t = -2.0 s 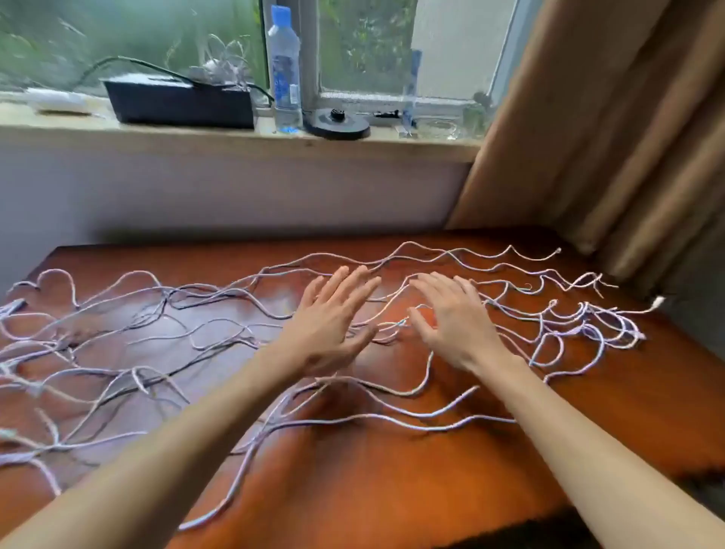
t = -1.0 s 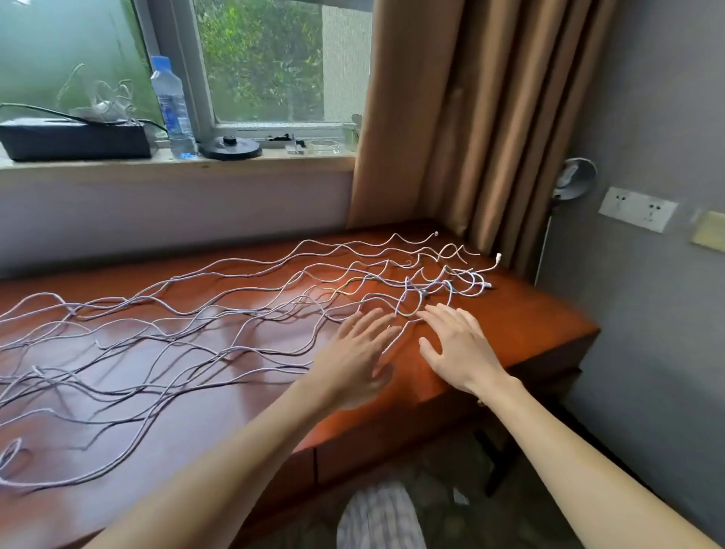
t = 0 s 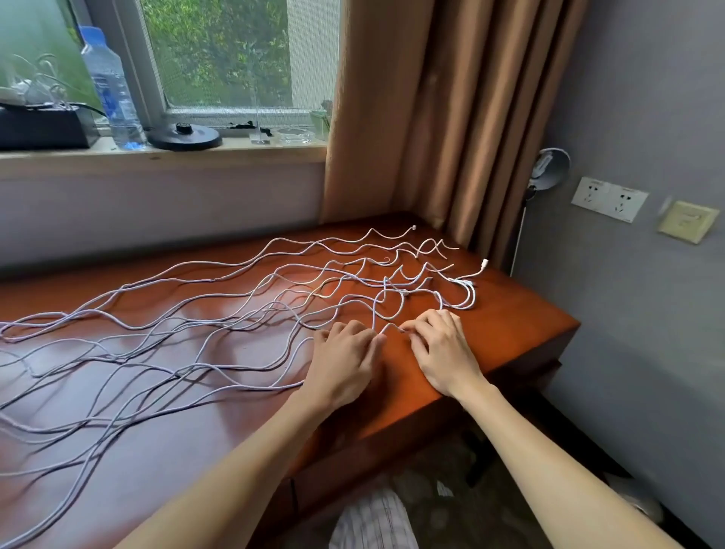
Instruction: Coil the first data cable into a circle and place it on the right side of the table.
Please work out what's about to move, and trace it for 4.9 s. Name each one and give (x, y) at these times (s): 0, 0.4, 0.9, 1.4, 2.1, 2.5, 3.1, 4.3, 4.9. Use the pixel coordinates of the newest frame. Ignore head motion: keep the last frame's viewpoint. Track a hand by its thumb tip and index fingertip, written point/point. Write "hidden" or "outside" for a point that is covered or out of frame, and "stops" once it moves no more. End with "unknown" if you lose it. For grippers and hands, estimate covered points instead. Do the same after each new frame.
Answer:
white data cable: (232, 388) (229, 386) (222, 377) (287, 389) (252, 399) (233, 421) (193, 445) (148, 425) (144, 425)
left hand: (384, 336)/(379, 350) (367, 309)/(371, 328) (397, 289)/(396, 267) (358, 252)/(355, 262) (274, 288)/(278, 286) (257, 325)/(250, 347) (128, 384)/(141, 402) (35, 312)/(55, 309) (4, 320)/(26, 305)
right hand: (412, 332)/(402, 326) (420, 323)/(411, 321) (428, 283)/(423, 276) (436, 277)/(432, 273) (362, 290)/(361, 289) (306, 294)/(306, 294) (209, 352)/(219, 302) (141, 333)/(134, 326) (123, 359)/(104, 351)

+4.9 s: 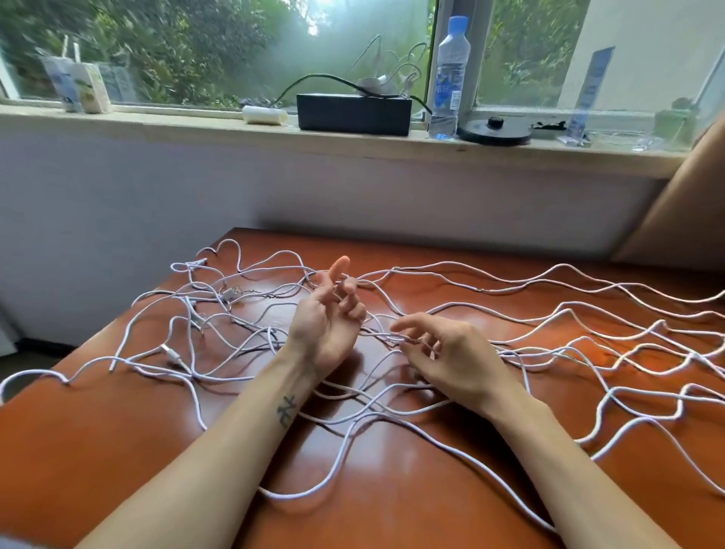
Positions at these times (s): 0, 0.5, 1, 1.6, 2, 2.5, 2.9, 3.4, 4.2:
white data cable: (379, 415) (388, 418) (397, 421) (409, 423) (392, 411) (393, 413) (396, 411) (414, 389) (424, 409)
left hand: (333, 269)/(350, 262) (369, 284)/(390, 292) (408, 326)/(402, 330) (369, 292)/(386, 335) (374, 285)/(406, 299) (338, 269)/(372, 268) (357, 273)/(384, 278) (381, 290)/(395, 307) (394, 310)/(351, 345)
right hand: (403, 347)/(392, 331) (417, 335)/(421, 320) (442, 307)/(452, 289) (450, 304)/(452, 299) (458, 320)/(455, 313) (417, 349)/(406, 344) (421, 354)/(409, 340) (455, 301)/(453, 291) (457, 300)/(476, 308)

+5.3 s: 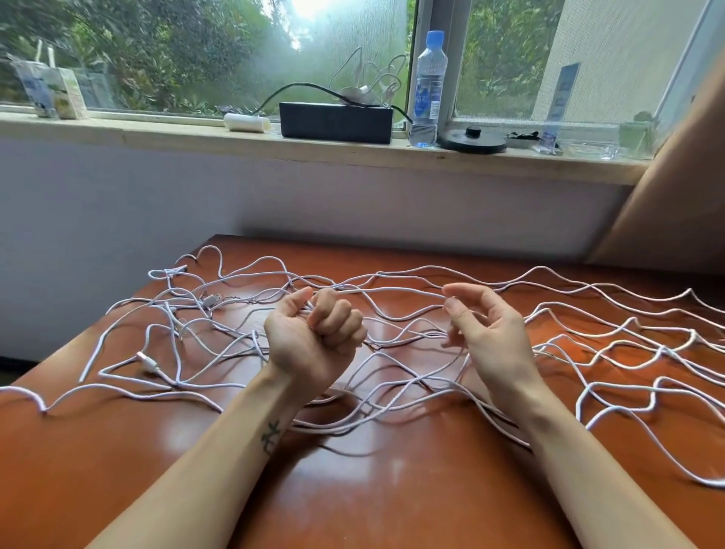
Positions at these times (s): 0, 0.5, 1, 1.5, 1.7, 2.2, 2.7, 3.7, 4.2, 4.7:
white data cable: (397, 385) (397, 398) (381, 395) (389, 372) (398, 377) (388, 362) (385, 360) (344, 330) (345, 316) (348, 314)
left hand: (318, 293)/(310, 322) (299, 279)/(321, 289) (319, 275)/(349, 267) (368, 289)/(381, 267) (382, 320)/(395, 294) (393, 312)/(386, 326) (372, 308)/(389, 364) (315, 281)/(348, 267) (345, 283)/(363, 270) (373, 299)/(388, 303)
right hand: (449, 302)/(445, 292) (429, 317)/(437, 323) (383, 370)/(385, 362) (433, 306)/(422, 289) (442, 301)/(436, 280) (428, 313)/(425, 289) (424, 310)/(428, 322) (397, 362)/(393, 367) (406, 332)/(398, 309) (424, 312)/(425, 286)

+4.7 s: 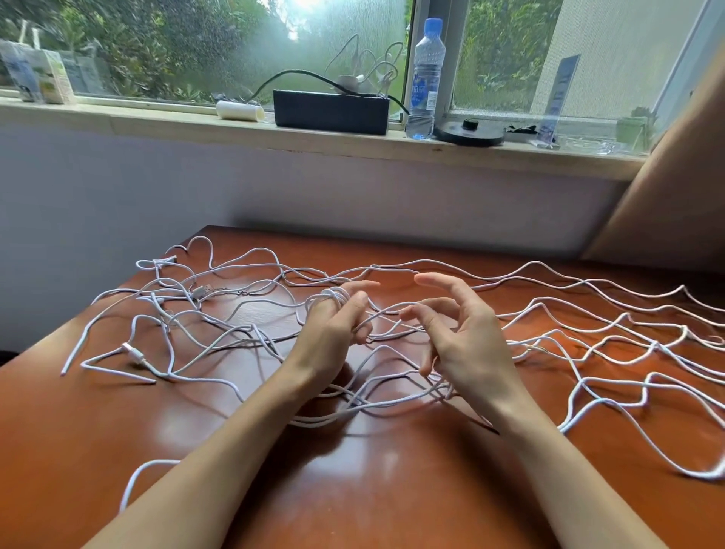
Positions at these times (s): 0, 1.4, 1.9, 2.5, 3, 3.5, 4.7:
white data cable: (340, 306) (347, 303) (320, 304) (303, 295) (314, 294) (315, 289) (330, 309)
left hand: (366, 291)/(381, 296) (370, 299)/(363, 349) (323, 279)/(337, 322) (304, 273)/(317, 296) (312, 260)/(333, 261) (339, 272)/(358, 275) (362, 300)/(358, 338)
right hand: (417, 305)/(418, 278) (430, 287)/(432, 300) (434, 291)/(429, 282) (421, 317)/(421, 329) (373, 357)/(371, 361) (400, 325)/(394, 296) (423, 304)/(415, 280)

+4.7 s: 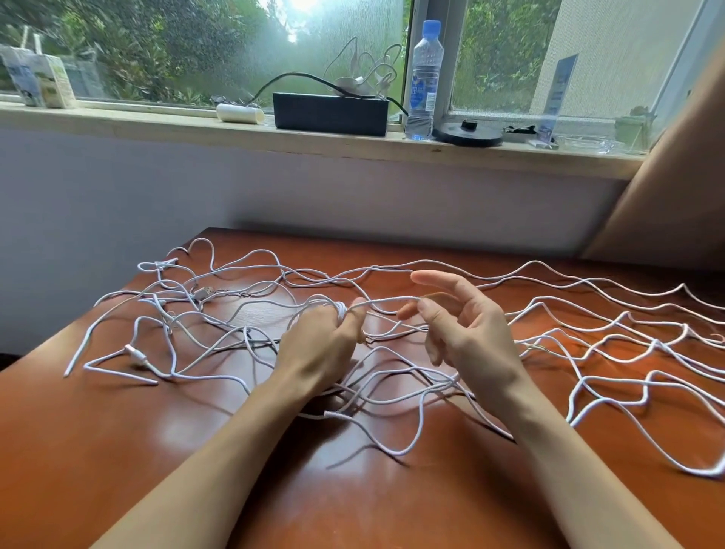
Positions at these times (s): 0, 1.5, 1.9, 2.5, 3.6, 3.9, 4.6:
white data cable: (331, 309) (308, 285) (315, 293) (332, 303) (324, 298) (331, 307) (351, 332)
left hand: (362, 300)/(359, 338) (285, 260)/(327, 263) (322, 271)/(336, 289) (356, 279)/(377, 321) (356, 326)/(362, 302) (372, 317)/(371, 320) (397, 348)/(382, 365)
right hand: (423, 303)/(415, 279) (370, 373)/(377, 357) (374, 361)/(370, 332) (400, 332)/(389, 309) (396, 325)/(395, 331) (409, 307)/(403, 300) (378, 328)/(387, 314)

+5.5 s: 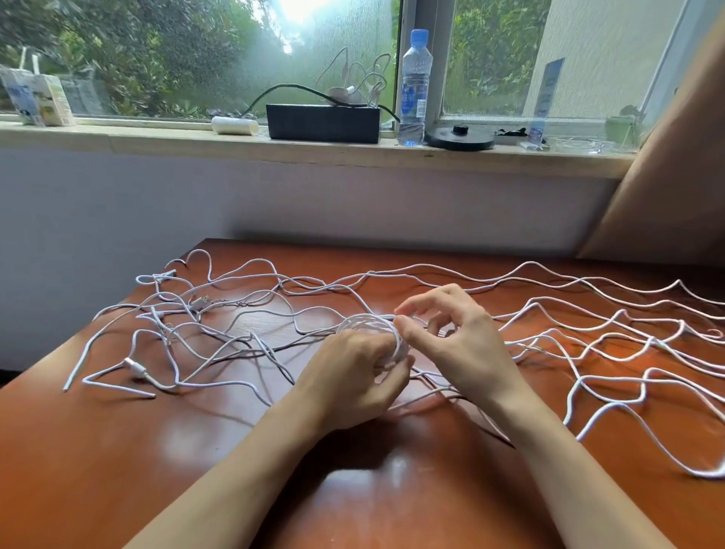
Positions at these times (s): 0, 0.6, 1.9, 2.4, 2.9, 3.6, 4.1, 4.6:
white data cable: (374, 337) (379, 331) (366, 339) (384, 342) (396, 328) (396, 315) (394, 330) (391, 327)
left hand: (409, 354)/(375, 365) (393, 334)/(372, 370) (340, 291)/(377, 345) (370, 348)/(382, 322) (394, 327)/(397, 325) (379, 317)/(387, 328) (369, 328)/(378, 339) (362, 322)/(379, 326)
right hand: (396, 322)/(399, 318) (401, 317)/(383, 296) (384, 336)/(378, 323) (396, 324)/(390, 318) (414, 306)/(406, 284) (424, 297)/(417, 291) (438, 293)/(433, 291) (427, 315)/(442, 330)

